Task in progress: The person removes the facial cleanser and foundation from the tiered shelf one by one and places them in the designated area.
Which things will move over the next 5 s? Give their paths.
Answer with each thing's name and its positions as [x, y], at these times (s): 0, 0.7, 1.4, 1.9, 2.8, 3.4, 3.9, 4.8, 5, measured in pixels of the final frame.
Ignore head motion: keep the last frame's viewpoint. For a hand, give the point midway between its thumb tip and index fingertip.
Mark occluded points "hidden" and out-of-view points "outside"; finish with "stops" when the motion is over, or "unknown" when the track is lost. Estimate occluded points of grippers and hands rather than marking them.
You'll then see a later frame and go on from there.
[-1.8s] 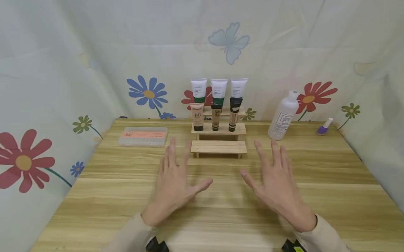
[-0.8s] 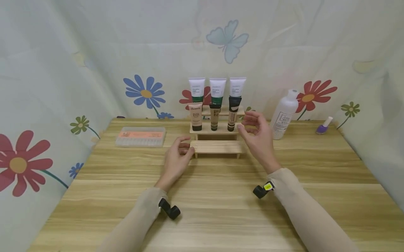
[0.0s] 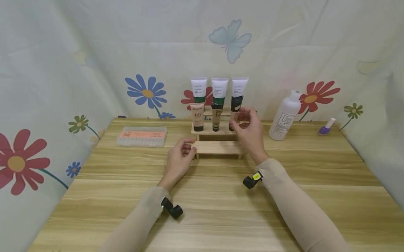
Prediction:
black and beige foundation tube: [235, 113] [256, 106] [307, 101] [336, 115] [337, 143] [332, 151] [332, 153] stops
right hand: [230, 116] [251, 109] [299, 104] [327, 116] [332, 145] [325, 151] [325, 152] [342, 139] [338, 131]

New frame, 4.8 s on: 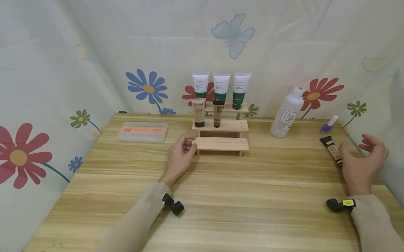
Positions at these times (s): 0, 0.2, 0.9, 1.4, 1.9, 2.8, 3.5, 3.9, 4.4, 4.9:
small tan foundation tube: [218, 114] [218, 114] [218, 114] [218, 114] [218, 114] [233, 106] [289, 99] [318, 103] [325, 117] [312, 141]
right hand: [345, 137] [341, 129] [273, 108] [229, 108] [214, 110] [229, 105] [283, 97] [311, 101] [319, 114] [306, 138]

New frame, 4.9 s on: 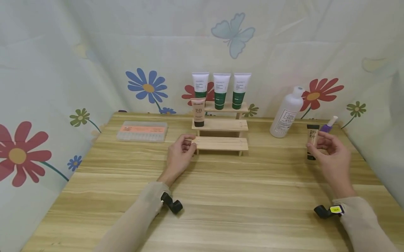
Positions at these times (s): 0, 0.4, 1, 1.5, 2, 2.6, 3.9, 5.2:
small tan foundation tube: [312, 141] [304, 149] [300, 153] [303, 154] stops
peach BB cream tube: [198, 112] [198, 112] [198, 112] [198, 112] [198, 112] [198, 112] [199, 112] [231, 105]
right hand: [305, 138] [298, 145] [294, 148] [297, 148] [301, 141] [267, 122] [195, 110] [227, 103]

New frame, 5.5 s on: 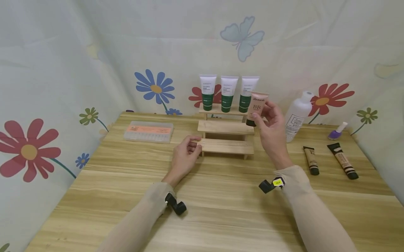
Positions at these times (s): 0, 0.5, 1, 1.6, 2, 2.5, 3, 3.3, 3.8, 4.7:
peach BB cream tube: [256, 109] [286, 121] [289, 141] [284, 149] [283, 154] [283, 155] stops
right hand: [251, 107] [279, 118] [283, 135] [277, 144] [277, 147] [279, 148] [280, 148] [284, 145] [274, 132] [245, 97]

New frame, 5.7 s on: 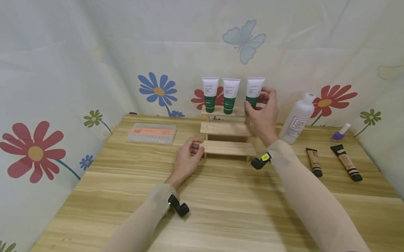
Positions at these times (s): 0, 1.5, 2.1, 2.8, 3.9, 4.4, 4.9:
white and green cleanser tube: [253, 94] [330, 104] [372, 132] [381, 184] [372, 208] [372, 209] [369, 209]
right hand: [247, 96] [319, 105] [358, 131] [371, 180] [363, 201] [364, 201] [376, 197]

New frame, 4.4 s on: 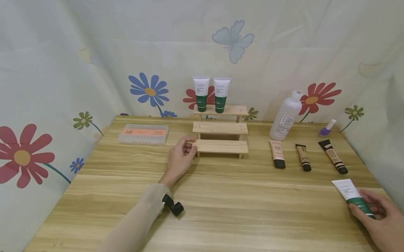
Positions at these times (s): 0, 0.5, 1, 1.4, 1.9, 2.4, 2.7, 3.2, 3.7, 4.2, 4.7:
white and green cleanser tube: [221, 95] [221, 95] [221, 95] [221, 95] [221, 95] [221, 95] [221, 95] [222, 95] [230, 93] [253, 94] [285, 101]
right hand: [350, 193] [360, 188] [353, 162] [297, 128] [248, 105] [228, 96] [219, 94] [217, 94] [226, 93] [247, 93] [279, 99]

